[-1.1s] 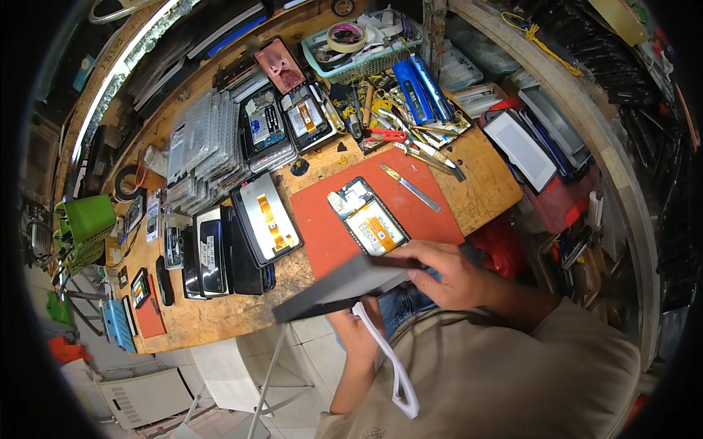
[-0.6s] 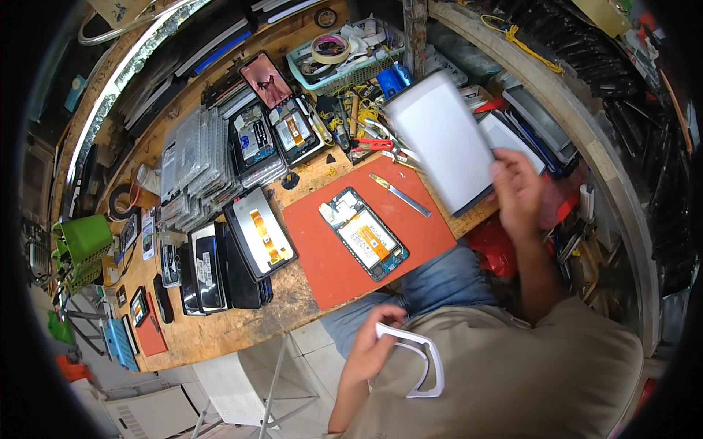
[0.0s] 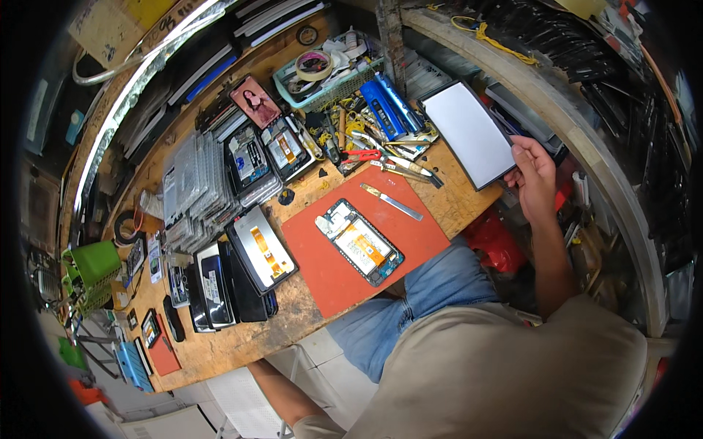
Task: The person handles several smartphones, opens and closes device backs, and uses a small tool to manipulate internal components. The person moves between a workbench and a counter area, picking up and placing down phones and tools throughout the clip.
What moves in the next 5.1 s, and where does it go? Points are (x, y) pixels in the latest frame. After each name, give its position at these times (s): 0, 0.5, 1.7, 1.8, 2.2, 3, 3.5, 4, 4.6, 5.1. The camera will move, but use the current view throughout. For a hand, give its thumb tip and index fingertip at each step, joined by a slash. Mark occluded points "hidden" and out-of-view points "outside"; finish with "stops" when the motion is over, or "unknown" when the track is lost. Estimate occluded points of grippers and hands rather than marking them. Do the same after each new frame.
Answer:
black-edged flat white panel: (469, 134) (509, 131) (490, 144) (493, 143) (505, 141) (505, 141) (505, 141) (505, 141) (505, 141) hidden
shallow black box with white lining: hidden hidden (384, 217) (413, 199) (496, 149) (407, 259) (363, 269) (293, 275) (309, 275) (310, 274)
small white paper sheet: hidden hidden hidden hidden hidden (405, 267) (398, 315) (297, 286) (321, 287) (321, 288)
left hand: (252, 315)/(256, 312) (262, 304)/(262, 301) (404, 256)/(390, 240) (429, 240)/(416, 223) (471, 214)/(454, 188) (386, 290)/(373, 265) (343, 298)/(350, 282) (296, 299)/(292, 279) (318, 299)/(320, 295) (317, 298)/(321, 297)
right hand: (517, 148)/(510, 140) (549, 149)/(547, 141) (515, 183)/(521, 172) (521, 172)/(529, 162) (510, 213)/(527, 205) (406, 271)/(401, 248) (420, 306)/(416, 299) (296, 123)/(279, 109) (279, 103)/(274, 82) (270, 100)/(277, 97)

